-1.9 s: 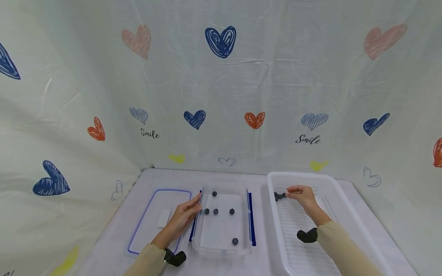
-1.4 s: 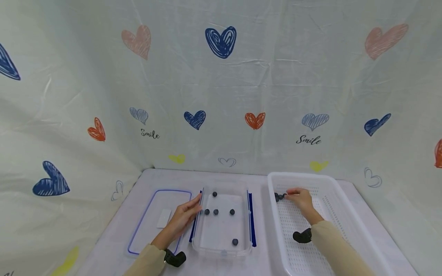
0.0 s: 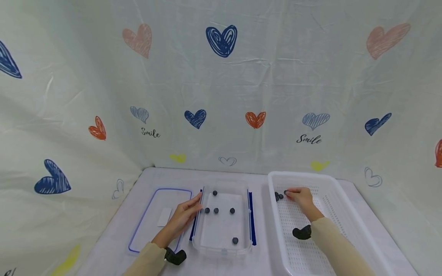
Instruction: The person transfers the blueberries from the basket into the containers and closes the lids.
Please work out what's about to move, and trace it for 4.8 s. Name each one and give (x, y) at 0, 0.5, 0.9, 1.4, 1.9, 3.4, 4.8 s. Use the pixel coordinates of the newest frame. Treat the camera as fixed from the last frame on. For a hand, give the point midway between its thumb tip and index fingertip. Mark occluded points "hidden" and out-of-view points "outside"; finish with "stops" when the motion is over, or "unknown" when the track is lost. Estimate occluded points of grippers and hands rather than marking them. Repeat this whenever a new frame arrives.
dark blueberry: (285, 192) (287, 188) (288, 186) (283, 182) (275, 181) (242, 192) (204, 225)
right hand: (287, 195) (288, 190) (289, 187) (285, 183) (277, 182) (243, 193) (272, 183)

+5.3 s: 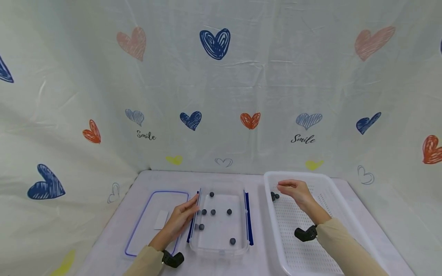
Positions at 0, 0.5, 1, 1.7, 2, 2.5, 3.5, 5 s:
dark blueberry: (277, 196) (277, 196) (277, 196) (276, 196) (276, 196) (277, 194) (279, 190) (240, 197)
right hand: (279, 186) (282, 192) (280, 196) (277, 198) (276, 198) (278, 196) (280, 190) (242, 199)

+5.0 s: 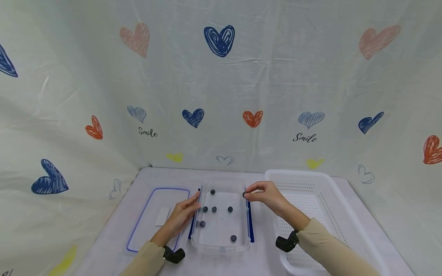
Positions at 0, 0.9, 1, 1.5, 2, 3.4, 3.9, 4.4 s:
dark blueberry: (244, 195) (227, 213) (236, 230) stops
right hand: (244, 197) (232, 206) (232, 206) (244, 194) (262, 186) (276, 196) (275, 198) (273, 199)

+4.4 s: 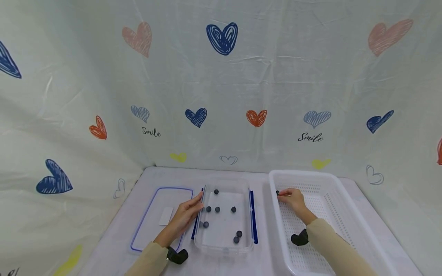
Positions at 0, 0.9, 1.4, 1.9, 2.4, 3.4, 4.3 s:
dark blueberry: (279, 197) (281, 191) (279, 189) (266, 189) (248, 194) (231, 206) (220, 215)
right hand: (278, 199) (281, 192) (279, 188) (264, 189) (247, 195) (231, 207) (254, 187)

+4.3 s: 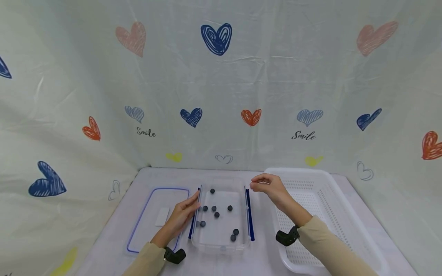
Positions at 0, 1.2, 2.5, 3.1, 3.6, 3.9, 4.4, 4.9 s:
dark blueberry: (274, 194) (274, 194) (274, 192) (273, 192) (276, 188) (278, 186) (280, 183) (276, 179)
right hand: (250, 185) (273, 185) (273, 195) (274, 195) (276, 190) (277, 186) (279, 183) (276, 180)

